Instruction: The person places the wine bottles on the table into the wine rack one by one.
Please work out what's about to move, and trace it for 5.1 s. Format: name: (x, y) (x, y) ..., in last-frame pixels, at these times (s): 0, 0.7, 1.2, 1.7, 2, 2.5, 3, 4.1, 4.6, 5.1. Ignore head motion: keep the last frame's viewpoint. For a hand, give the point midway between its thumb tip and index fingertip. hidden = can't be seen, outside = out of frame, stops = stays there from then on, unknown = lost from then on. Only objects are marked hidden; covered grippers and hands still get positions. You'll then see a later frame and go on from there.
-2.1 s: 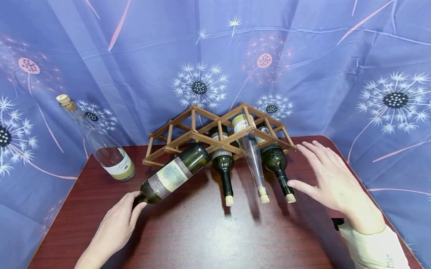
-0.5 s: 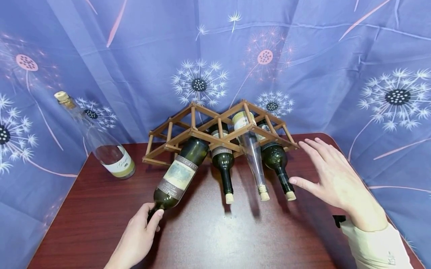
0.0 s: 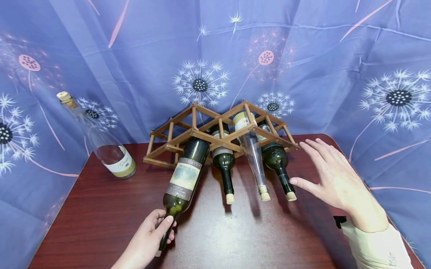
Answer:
dark green wine bottle: (183, 181) (187, 180) (189, 178) (190, 175) (192, 173) (194, 165) (195, 159) (196, 153) (196, 150) (196, 149)
left hand: (175, 216) (181, 221) (185, 219) (186, 217) (192, 215) (196, 204) (198, 197) (198, 183) (198, 179) (198, 176)

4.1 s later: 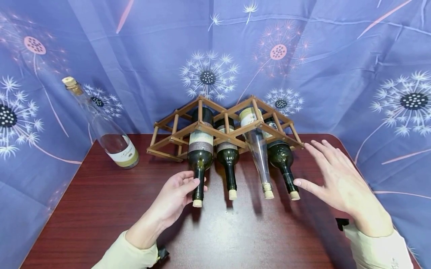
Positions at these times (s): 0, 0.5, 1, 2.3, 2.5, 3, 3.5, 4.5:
dark green wine bottle: (201, 147) (201, 145) (201, 144) (201, 136) stops
left hand: (202, 178) (202, 174) (202, 171) (204, 160) (204, 160) (204, 159) (204, 160) (194, 160)

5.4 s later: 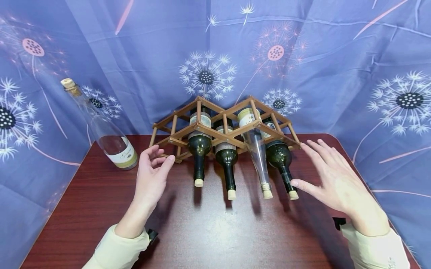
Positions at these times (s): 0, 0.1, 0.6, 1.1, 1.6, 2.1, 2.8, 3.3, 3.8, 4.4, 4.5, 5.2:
clear glass wine bottle: (106, 132) (106, 132) (106, 132) (106, 132) (106, 132) (106, 132) (106, 132) (106, 133) (107, 133) (105, 134) (105, 134) (98, 131)
left hand: (167, 152) (164, 151) (144, 146) (127, 142) (114, 140) (108, 139) (109, 136) (109, 135) (109, 136) (109, 136) (109, 136) (105, 132)

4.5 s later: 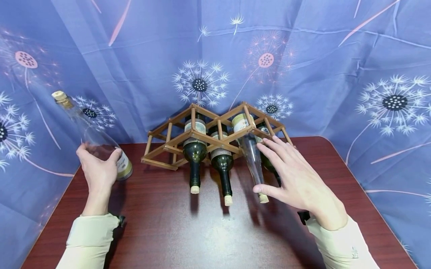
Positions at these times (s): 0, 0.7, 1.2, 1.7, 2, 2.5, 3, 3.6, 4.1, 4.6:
clear glass wine bottle: (99, 143) (92, 139) (84, 135) (82, 132) (82, 133) (86, 134) (94, 135) (107, 136) (121, 138) (137, 141)
left hand: (104, 145) (99, 141) (99, 138) (99, 136) (100, 137) (105, 139) (112, 140) (124, 142) (138, 144) (152, 146)

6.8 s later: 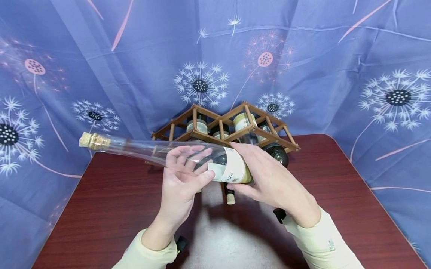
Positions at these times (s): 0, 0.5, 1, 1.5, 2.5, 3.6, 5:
clear glass wine bottle: (189, 157) (192, 156) (195, 155) (203, 151) (211, 148) (211, 157) (206, 163)
left hand: (203, 162) (204, 159) (203, 157) (196, 159) (182, 164) (188, 161) (195, 165)
right hand: (231, 166) (234, 164) (238, 160) (246, 157) (252, 153) (250, 157) (246, 160)

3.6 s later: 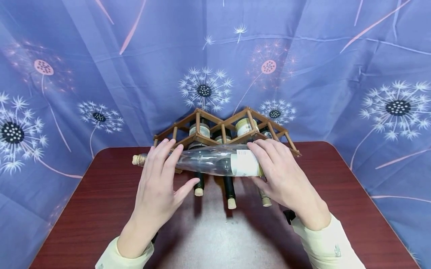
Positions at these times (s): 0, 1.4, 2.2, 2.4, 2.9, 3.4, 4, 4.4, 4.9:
clear glass wine bottle: (214, 161) (210, 167) (208, 167) (208, 166) (205, 166) (197, 164) (183, 165) (174, 166) (165, 169)
left hand: (192, 164) (198, 168) (197, 168) (196, 168) (192, 168) (184, 168) (167, 170) (161, 172) (152, 178)
right hand: (253, 161) (249, 164) (249, 164) (248, 164) (249, 163) (254, 161) (262, 161) (267, 162) (276, 162)

